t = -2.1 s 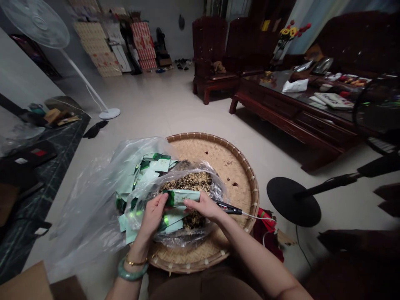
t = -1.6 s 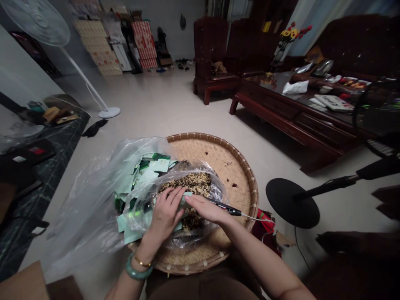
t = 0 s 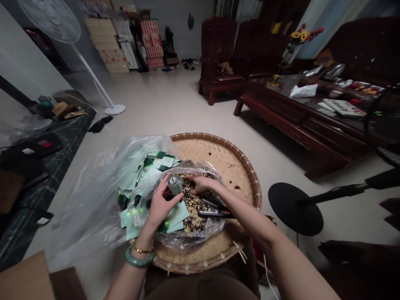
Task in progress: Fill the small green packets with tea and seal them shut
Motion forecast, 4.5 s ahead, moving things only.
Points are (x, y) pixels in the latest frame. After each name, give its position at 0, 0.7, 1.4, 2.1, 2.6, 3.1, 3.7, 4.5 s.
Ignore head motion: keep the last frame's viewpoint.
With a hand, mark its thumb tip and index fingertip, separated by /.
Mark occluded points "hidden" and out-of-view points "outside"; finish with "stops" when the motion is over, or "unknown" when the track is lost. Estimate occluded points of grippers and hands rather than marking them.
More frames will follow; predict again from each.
small green tea packet: (174, 186) (184, 194) (182, 199) (185, 201) (184, 201) (180, 195) (183, 202) (184, 204)
left hand: (182, 193)/(176, 178) (188, 199)/(183, 186) (189, 201)/(184, 187) (191, 204)/(189, 189) (188, 204)/(184, 189) (186, 196)/(178, 177) (188, 205)/(183, 185) (187, 207)/(184, 187)
right hand: (193, 192)/(183, 180) (204, 187)/(196, 182) (189, 198)/(177, 185) (192, 195)/(183, 195) (206, 184)/(198, 183) (212, 184)/(207, 181) (214, 192)/(204, 184) (208, 193)/(201, 188)

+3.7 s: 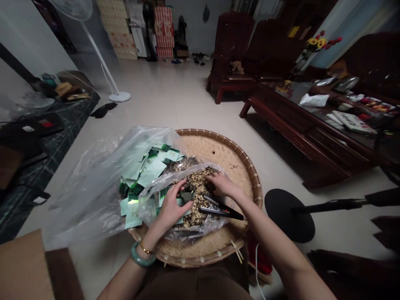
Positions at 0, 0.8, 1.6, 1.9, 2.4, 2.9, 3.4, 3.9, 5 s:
small green tea packet: (186, 197) (186, 199) (191, 200) (192, 199) (189, 202) (190, 203) (189, 202) (190, 202) (190, 206)
left hand: (190, 201)/(187, 181) (189, 203)/(187, 183) (194, 205)/(191, 183) (194, 205)/(191, 184) (196, 205)/(194, 192) (195, 210)/(198, 202) (193, 206)/(194, 197) (196, 208)/(193, 202) (191, 193)/(188, 193)
right hand: (215, 190)/(206, 182) (209, 191)/(203, 186) (204, 196)/(195, 191) (204, 193)/(198, 192) (195, 199)/(189, 191) (197, 199)/(193, 198) (209, 186)/(206, 184) (196, 202)/(201, 207) (195, 198)/(196, 190)

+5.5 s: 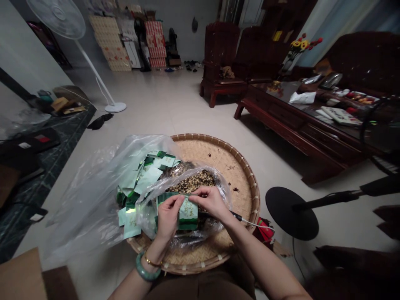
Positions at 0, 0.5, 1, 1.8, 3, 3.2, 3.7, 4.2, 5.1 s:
small green tea packet: (188, 212) (189, 211) (185, 212) hidden (189, 212) (187, 206) (186, 211) (183, 209) (159, 160)
black handheld heat sealer: (225, 212) (222, 206) (220, 201) (211, 190) (205, 196) (216, 194) (223, 210) stops
left hand: (184, 196)/(184, 196) (197, 206)/(197, 204) (194, 206)/(194, 204) unknown
right hand: (188, 198)/(190, 199) (195, 201)/(193, 190) (212, 211)/(209, 191) (202, 201)/(200, 187) (197, 201)/(195, 193) (207, 197)/(204, 189) (192, 196)/(192, 195) (190, 202)/(192, 198) (182, 211)/(179, 211)

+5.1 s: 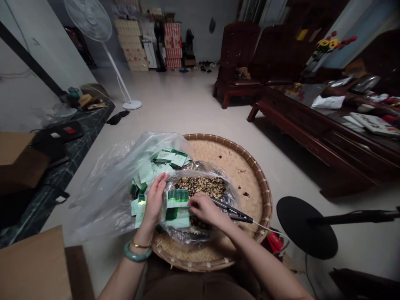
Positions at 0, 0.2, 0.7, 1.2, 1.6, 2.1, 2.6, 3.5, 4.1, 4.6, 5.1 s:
small green tea packet: (177, 199) (183, 198) (194, 199) (194, 200) (198, 193) (199, 199) (205, 200) (197, 205) (193, 201) (186, 188) (195, 194)
left hand: (168, 182)/(168, 173) (186, 201)/(189, 194) (195, 199)/(198, 202) (196, 202)/(195, 207) (194, 199)/(195, 200) (192, 201)/(191, 188) (198, 208)/(206, 192) (193, 211)/(196, 193) (192, 207)/(192, 190) (190, 192)/(187, 179) (195, 198)/(192, 182)
right hand: (191, 209)/(187, 208) (195, 199)/(190, 198) (203, 194)/(200, 182) (203, 195)/(201, 197) (204, 195)/(206, 200) (204, 198)/(209, 212) (203, 205)/(196, 203) (191, 181)/(194, 178) (192, 192)/(187, 183) (203, 166)/(198, 167) (222, 171)/(213, 174)

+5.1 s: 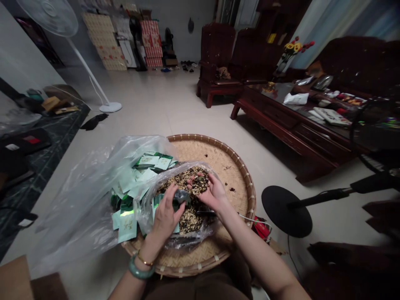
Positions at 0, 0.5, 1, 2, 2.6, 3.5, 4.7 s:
left hand: (182, 202)/(177, 185) (185, 198)/(188, 195) (185, 200)/(189, 197) (184, 200)/(187, 198) (184, 203)/(188, 202) (182, 198)/(181, 195) (194, 210)/(194, 202)
right hand: (207, 171)/(198, 175) (203, 168)/(194, 172) (199, 170)/(189, 174) (189, 199)/(183, 198) (189, 192)/(187, 194) (190, 201)/(193, 203) (187, 202)/(188, 203)

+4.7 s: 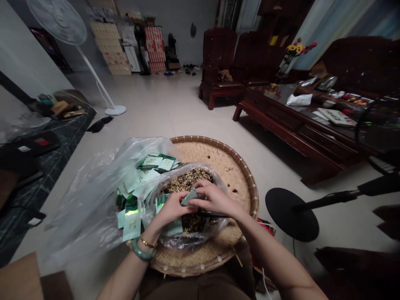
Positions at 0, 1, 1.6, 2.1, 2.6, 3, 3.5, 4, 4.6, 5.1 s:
small green tea packet: (189, 198) (188, 209) (189, 206) (187, 208) (189, 206) (190, 205) (189, 203) (188, 204) (190, 209) (188, 206)
left hand: (197, 210)/(197, 202) (189, 199)/(191, 202) (192, 207)/(193, 197) (185, 210)/(193, 198) (191, 211)/(192, 199) (192, 212)/(192, 201) (190, 207)/(190, 193) (192, 208)/(190, 193) (191, 199)/(192, 199) (189, 196)/(188, 195)
right hand: (190, 202)/(190, 202) (190, 199)/(190, 198) (202, 203)/(198, 205) (192, 209)/(194, 210) (199, 200)/(200, 203) (204, 195)/(203, 197) (202, 187)/(193, 178) (194, 209)/(190, 197) (195, 199)/(196, 198) (191, 197)/(196, 189)

